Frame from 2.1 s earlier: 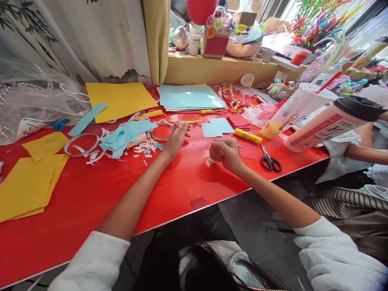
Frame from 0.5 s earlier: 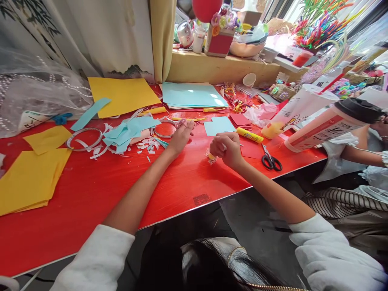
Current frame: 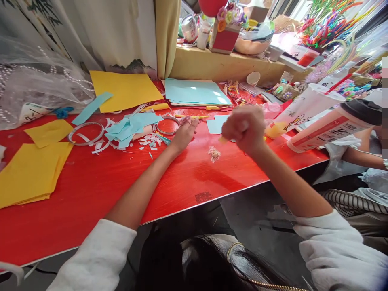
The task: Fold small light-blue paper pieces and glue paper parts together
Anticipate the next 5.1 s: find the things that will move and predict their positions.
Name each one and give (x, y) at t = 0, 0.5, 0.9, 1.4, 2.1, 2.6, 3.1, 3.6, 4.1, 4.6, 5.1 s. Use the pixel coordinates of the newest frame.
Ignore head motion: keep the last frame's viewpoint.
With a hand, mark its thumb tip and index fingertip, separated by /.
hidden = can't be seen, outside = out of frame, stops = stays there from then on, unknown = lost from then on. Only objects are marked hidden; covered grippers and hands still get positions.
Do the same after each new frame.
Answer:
white glue stick with pale yellow tip: (232, 134) (233, 131) (220, 148) (266, 110) (240, 120) (220, 149) (219, 146) (227, 146) (223, 141) (253, 121) (235, 136)
right hand: (232, 114)/(247, 128) (234, 110)/(249, 124) (221, 131)/(232, 142) (272, 90)/(281, 108) (245, 95)/(256, 112) (218, 135)/(229, 147) (220, 126)/(231, 137) (229, 132)/(238, 145) (224, 120)/(236, 132) (257, 94)/(270, 117) (236, 114)/(248, 129)

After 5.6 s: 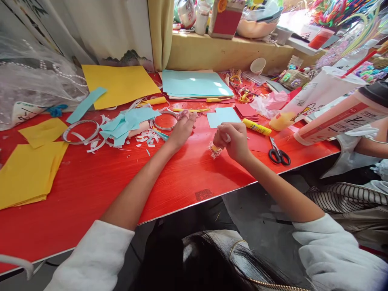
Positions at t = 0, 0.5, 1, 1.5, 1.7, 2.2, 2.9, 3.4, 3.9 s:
white glue stick with pale yellow tip: (221, 143) (292, 96) (269, 109) (250, 107) (243, 109) (245, 114) (245, 113) stops
left hand: (194, 113)/(198, 120) (194, 113)/(197, 120) (200, 116)/(203, 123) (202, 144)/(222, 141) (206, 142)/(218, 143) (212, 142)/(228, 141) (207, 145)/(223, 144) (213, 143)/(228, 140) (207, 136)/(217, 142)
right hand: (217, 128)/(228, 141) (370, 43)/(353, 79) (289, 78)/(294, 104) (264, 81)/(266, 96) (253, 84)/(257, 99) (250, 91)/(254, 106) (253, 87)/(257, 104) (252, 89)/(257, 104) (256, 88)/(261, 102)

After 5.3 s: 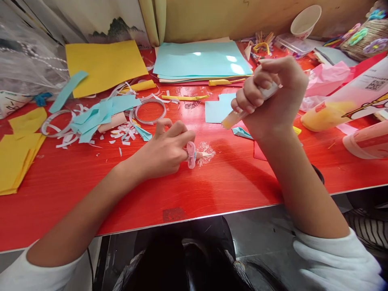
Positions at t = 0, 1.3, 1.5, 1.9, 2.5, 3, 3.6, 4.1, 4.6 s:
white glue stick with pale yellow tip: (249, 105) (247, 106) (248, 106) (248, 106) (251, 103) (258, 99) (244, 108) (238, 110) (237, 110)
left hand: (184, 145)/(176, 158) (179, 149)/(194, 155) (182, 146)/(187, 162) (188, 150)/(211, 146) (186, 141)/(213, 126) (172, 129)/(203, 103) (177, 115)/(199, 128) (194, 131)/(189, 142) (196, 143)/(196, 127)
right hand: (264, 62)/(275, 87) (251, 68)/(266, 93) (254, 67)/(267, 92) (254, 64)/(266, 93) (260, 64)/(275, 91) (268, 55)/(278, 90) (242, 72)/(257, 99) (236, 78)/(250, 101) (235, 77)/(249, 103)

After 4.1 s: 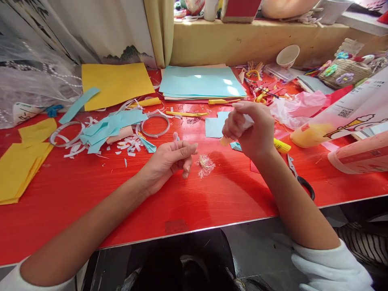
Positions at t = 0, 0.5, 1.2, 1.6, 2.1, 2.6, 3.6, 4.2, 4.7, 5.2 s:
white glue stick with pale yellow tip: (236, 131) (235, 131) (237, 132) (240, 132) (236, 134) (239, 133) (190, 143) (201, 127) (187, 145) (209, 149)
left hand: (198, 147)/(193, 157) (200, 158)/(198, 141) (198, 174)/(194, 153) (193, 188)/(191, 161) (186, 156)/(183, 133) (185, 150)/(190, 146) (166, 139)/(174, 137) (166, 138)/(173, 138) (163, 138)/(170, 138) (158, 135)/(167, 134)
right hand: (234, 106)/(246, 124) (233, 105)/(245, 126) (234, 105)/(248, 127) (235, 104)/(249, 126) (233, 107)/(246, 128) (235, 106)/(249, 127) (195, 122)/(197, 130) (201, 114)/(203, 124) (187, 129)/(191, 136) (212, 123)/(224, 144)

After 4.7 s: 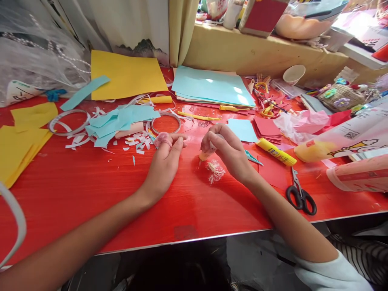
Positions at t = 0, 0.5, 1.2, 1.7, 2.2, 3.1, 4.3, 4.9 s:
white glue stick with pale yellow tip: (209, 149) (232, 155) (248, 150) (242, 163) (238, 165) (231, 168) (227, 168) (226, 165)
left hand: (181, 138)/(187, 139) (178, 135)/(185, 135) (170, 121)/(180, 121) (179, 130)/(188, 131) (181, 134)/(191, 134) (183, 138)/(191, 134) (182, 138)/(191, 138) (181, 137)/(190, 139)
right hand: (213, 133)/(214, 140) (240, 130)/(249, 152) (253, 130)/(266, 151) (273, 147)/(277, 166) unknown

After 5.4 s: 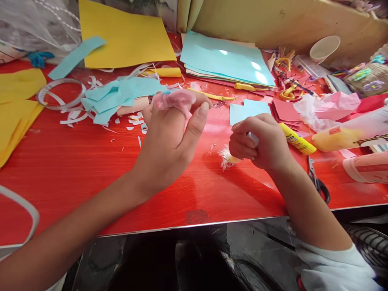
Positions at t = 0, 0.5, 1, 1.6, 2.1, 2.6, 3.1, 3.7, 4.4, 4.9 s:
white glue stick with pale yellow tip: (243, 150) (241, 148) (238, 153) (238, 152) (246, 153) (255, 151) (267, 145) (254, 153) (240, 152) (237, 158)
left hand: (204, 111)/(211, 115) (205, 113)/(212, 117) (210, 112)/(212, 120) (207, 111)/(207, 119) (208, 110)/(205, 118) (207, 109)/(205, 121) (208, 108)/(203, 124) (211, 109)/(207, 120) (205, 109)/(201, 122) (205, 109)/(201, 116)
right hand: (233, 129)/(260, 143) (234, 130)/(258, 146) (247, 135)/(267, 156) (246, 135)/(267, 156) (259, 135)/(276, 158) (268, 135)/(283, 156) (269, 130)/(289, 152) (262, 138)/(279, 159) (237, 135)/(262, 152) (242, 142)/(266, 160)

